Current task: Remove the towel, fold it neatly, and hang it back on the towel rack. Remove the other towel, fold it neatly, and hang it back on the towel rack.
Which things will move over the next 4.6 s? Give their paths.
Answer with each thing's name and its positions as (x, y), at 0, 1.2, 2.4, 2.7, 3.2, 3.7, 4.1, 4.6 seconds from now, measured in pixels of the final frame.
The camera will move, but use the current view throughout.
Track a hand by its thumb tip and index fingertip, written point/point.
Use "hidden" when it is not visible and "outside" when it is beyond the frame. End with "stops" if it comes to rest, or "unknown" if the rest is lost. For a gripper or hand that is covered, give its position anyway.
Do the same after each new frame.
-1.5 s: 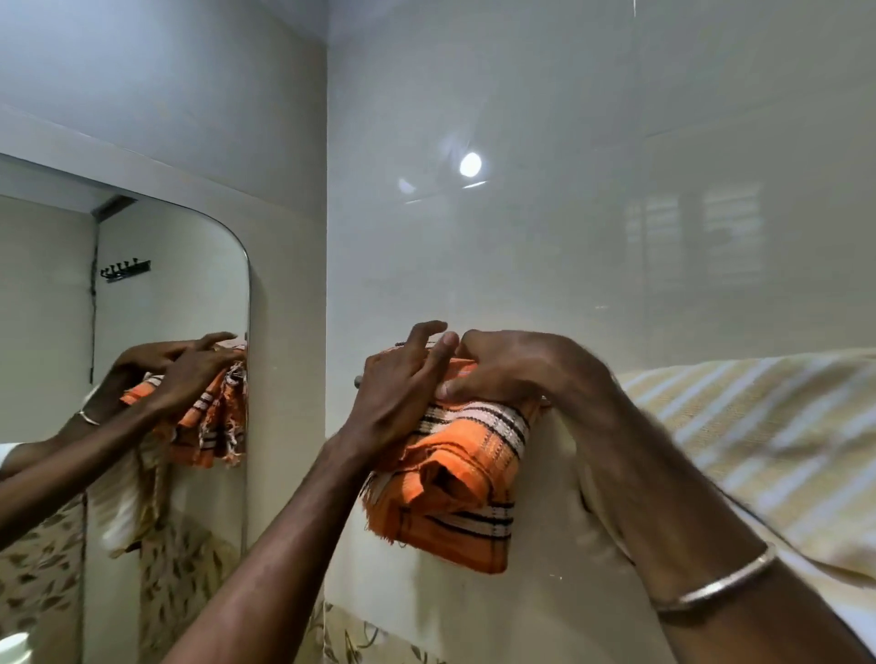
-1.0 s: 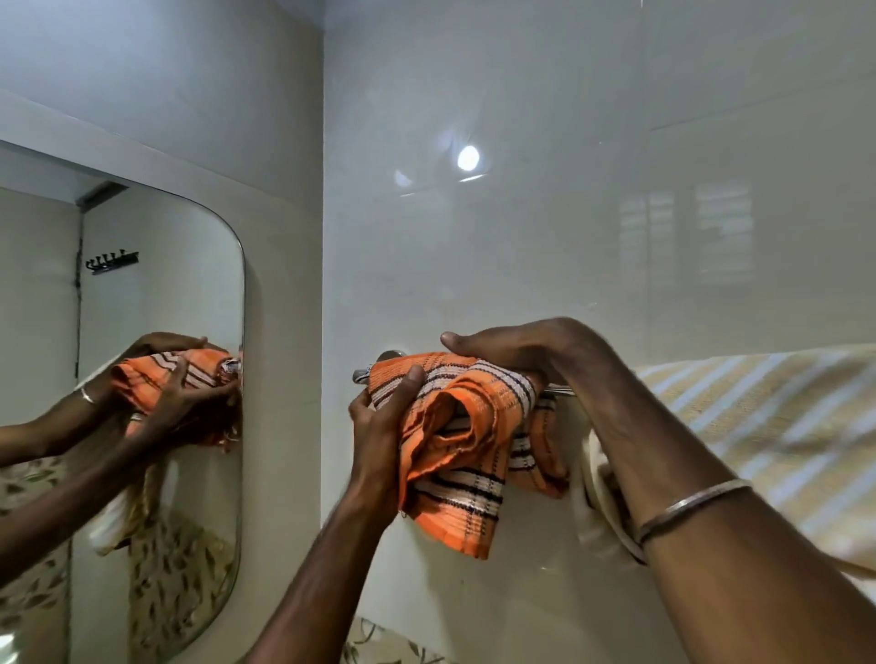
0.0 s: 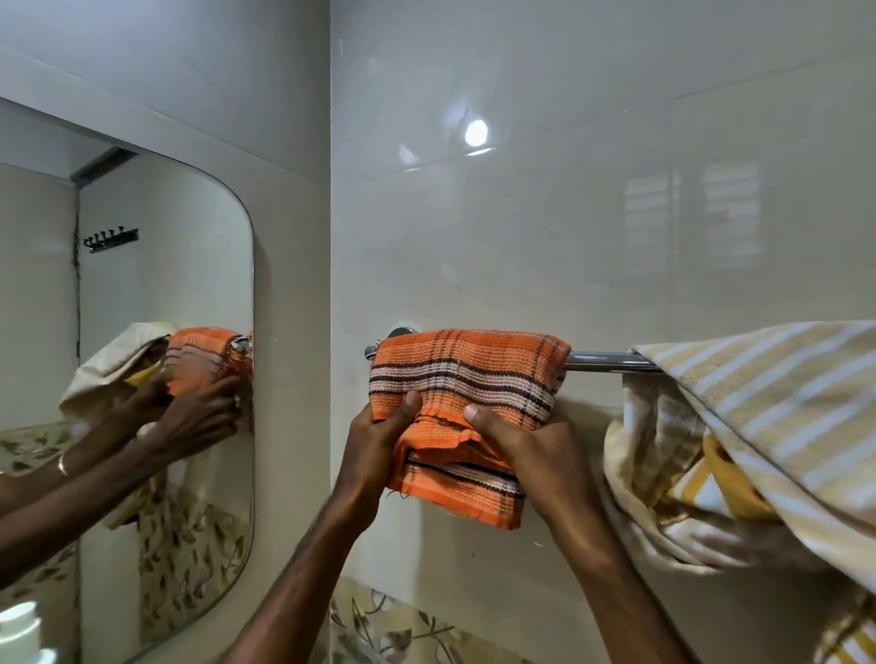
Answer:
yellow and white striped towel: (760, 445) (760, 445) outside hidden hidden hidden hidden hidden
left hand: (414, 393)/(424, 397) (404, 392)/(412, 417) outside unknown
right hand: (467, 413)/(483, 416) (490, 435)/(556, 370) outside outside unknown

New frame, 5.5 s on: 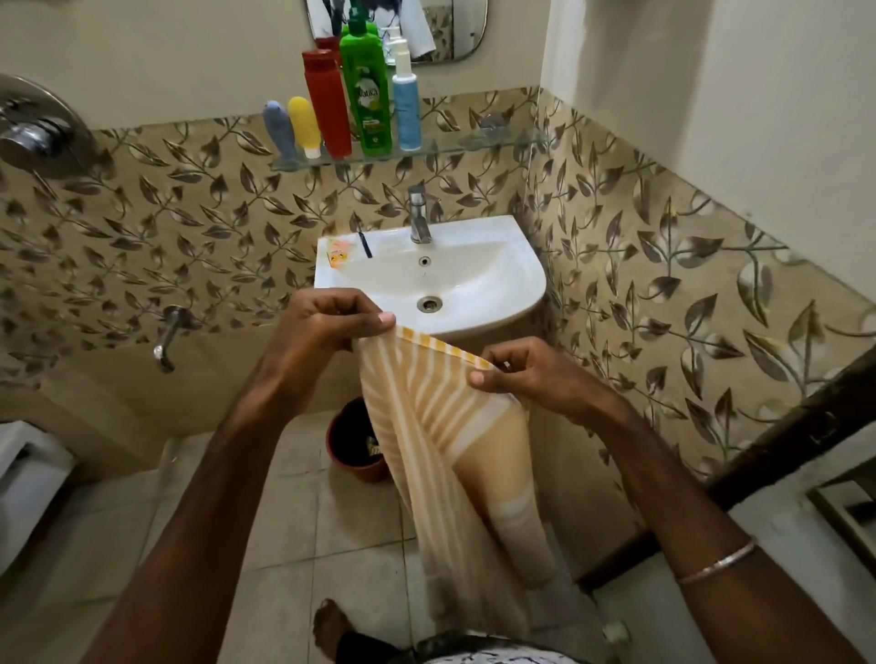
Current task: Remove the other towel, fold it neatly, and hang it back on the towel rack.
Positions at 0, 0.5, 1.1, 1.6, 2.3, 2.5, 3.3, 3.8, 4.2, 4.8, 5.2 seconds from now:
yellow and white striped towel: (458, 459) (462, 484) (377, 444) (399, 450) (435, 450) (435, 472) (447, 439) (433, 487) (444, 457) (453, 474) (455, 463)
left hand: (396, 322)/(388, 330) (434, 397)/(424, 402) (277, 314)/(281, 314) (368, 365)/(352, 319) (400, 391)/(402, 406) (407, 384)/(410, 395) (413, 382)/(406, 407) (427, 388)/(406, 416) (417, 399)/(402, 429) (447, 383)/(442, 389) (422, 400)/(418, 415)
right hand: (469, 380)/(481, 391) (466, 416)/(468, 400) (516, 390)/(509, 388) (463, 351)/(457, 350) (528, 260)/(519, 268) (463, 323)/(456, 333) (503, 307)/(497, 310) (439, 388)/(437, 391) (496, 301)/(492, 305) (457, 392)/(456, 394) (491, 345)/(485, 349)

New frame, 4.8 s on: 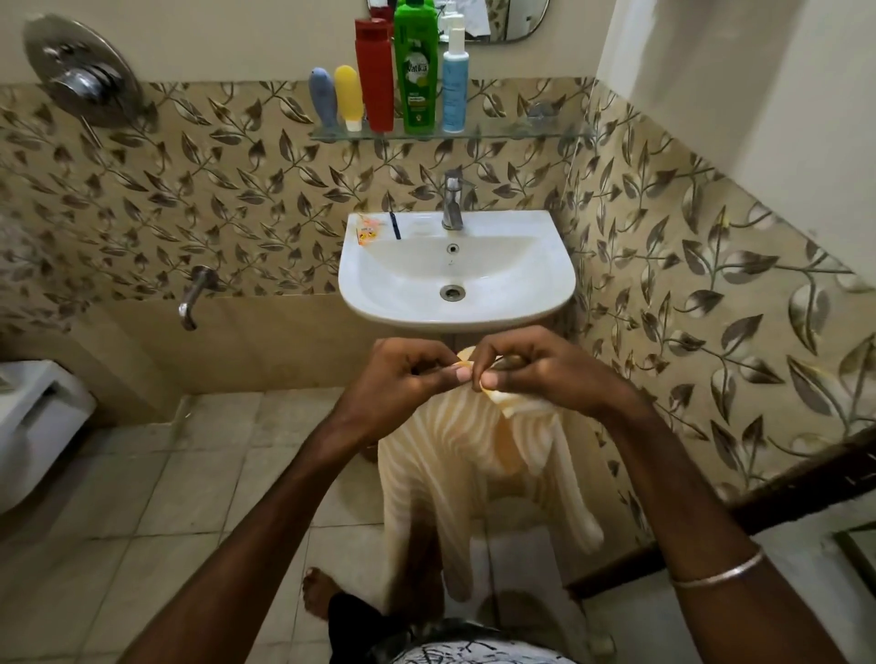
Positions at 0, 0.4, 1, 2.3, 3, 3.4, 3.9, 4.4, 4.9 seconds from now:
yellow and white striped towel: (465, 465) (468, 454) (464, 482) (465, 470) (437, 490) (442, 478) (428, 488) (410, 490) (403, 493)
left hand: (469, 372)/(464, 378) (441, 387)/(435, 402) (471, 384)/(466, 383) (449, 385)/(438, 405) (448, 390)/(443, 397) (418, 385)/(413, 399) (419, 395)/(411, 401) (405, 385)/(402, 393) (391, 404)/(377, 415)
right hand: (479, 383)/(477, 385) (519, 339)/(512, 343) (485, 399)/(481, 398) (522, 357)/(512, 352) (471, 383)/(463, 381) (519, 357)/(510, 353) (456, 388)/(448, 386) (484, 376)/(474, 373) (472, 371)/(463, 369)

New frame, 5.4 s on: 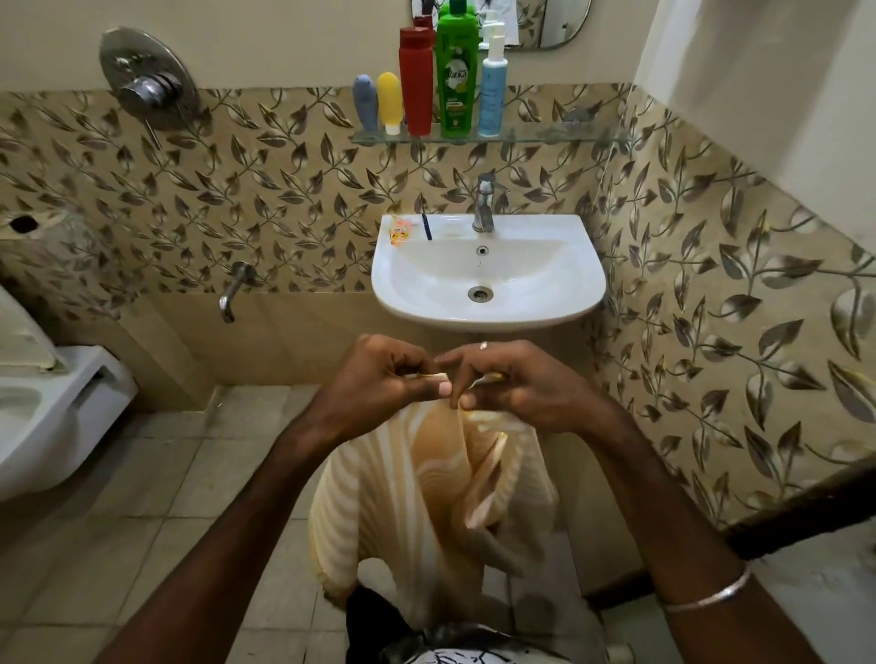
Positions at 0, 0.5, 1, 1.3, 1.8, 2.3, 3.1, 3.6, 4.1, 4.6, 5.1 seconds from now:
yellow and white striped towel: (435, 493) (442, 468) (442, 485) (453, 476) (458, 482) (456, 480) (453, 499) (456, 489) (428, 483) (424, 483) (428, 449)
left hand: (451, 387)/(443, 392) (417, 383)/(412, 387) (451, 398)/(448, 396) (427, 401)/(425, 400) (407, 367)/(406, 368) (445, 366)/(451, 355) (453, 380)/(466, 361) (415, 360)/(436, 337) (398, 349)/(428, 328) (360, 321)/(371, 300) (339, 309)/(354, 286)
right hand: (465, 400)/(456, 398) (524, 360)/(516, 358) (467, 400)/(461, 399) (502, 376)/(496, 374) (525, 353)/(522, 354) (500, 389)/(485, 369) (450, 372)/(463, 370) (436, 413)/(443, 403) (431, 412)/(444, 412) (421, 431)/(441, 441) (457, 384)/(459, 393)

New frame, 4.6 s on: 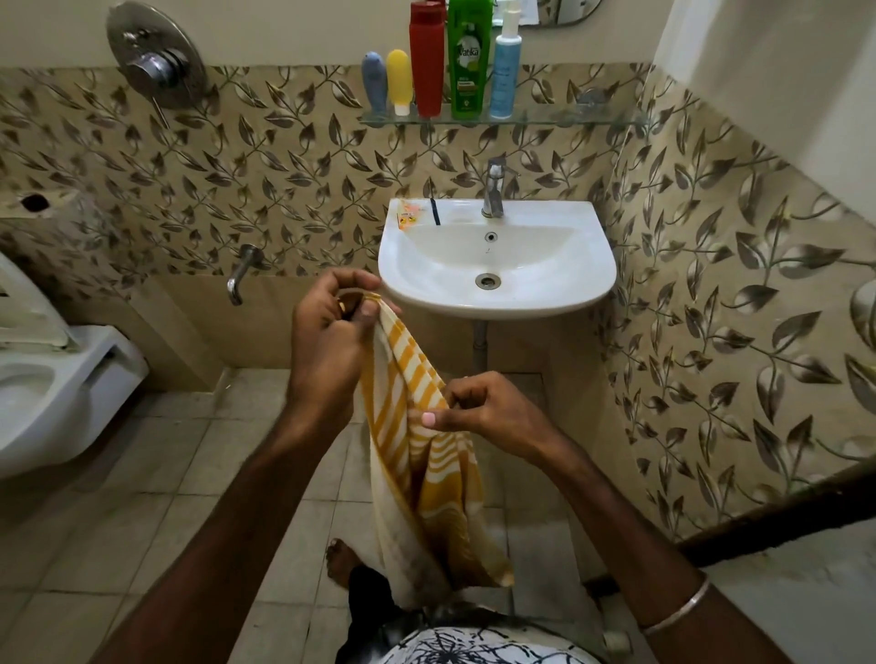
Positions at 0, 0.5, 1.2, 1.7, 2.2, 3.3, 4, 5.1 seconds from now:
yellow and white striped towel: (424, 465) (430, 432) (424, 439) (458, 488) (435, 464) (465, 499) (394, 434) (433, 454)
left hand: (363, 303)/(375, 281) (343, 290)/(357, 266) (341, 281)/(351, 266) (456, 394)/(464, 378) (424, 350)/(437, 342) (453, 397)/(463, 388) (385, 323)/(393, 312) (348, 335)/(363, 328)
right hand: (424, 415)/(443, 425) (460, 369)/(462, 377) (464, 394)/(479, 406) (468, 401)/(482, 403) (476, 430)/(491, 435) (468, 432)/(479, 423) (446, 468)/(442, 424) (517, 393)/(531, 396)

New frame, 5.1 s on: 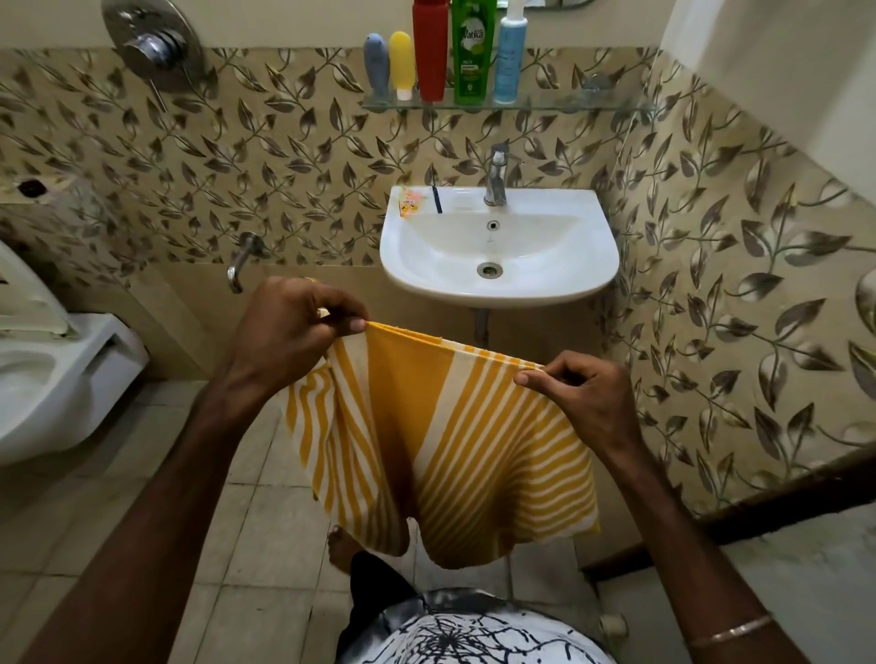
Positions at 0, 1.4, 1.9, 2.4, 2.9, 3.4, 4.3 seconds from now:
yellow and white striped towel: (438, 438) (443, 433) (421, 408) (438, 454) (453, 490) (472, 452) (461, 465)
left hand: (353, 319)/(369, 312) (400, 332)/(407, 313) (367, 319)/(372, 304) (383, 270)/(379, 262) (474, 297)/(473, 284) (438, 340)/(446, 312) (461, 344)/(467, 337)
right hand: (522, 378)/(535, 381) (542, 418)/(552, 417) (578, 385)/(566, 377) (524, 445)/(498, 412) (437, 399)/(432, 383) (485, 397)/(480, 378) (457, 371)/(475, 334)

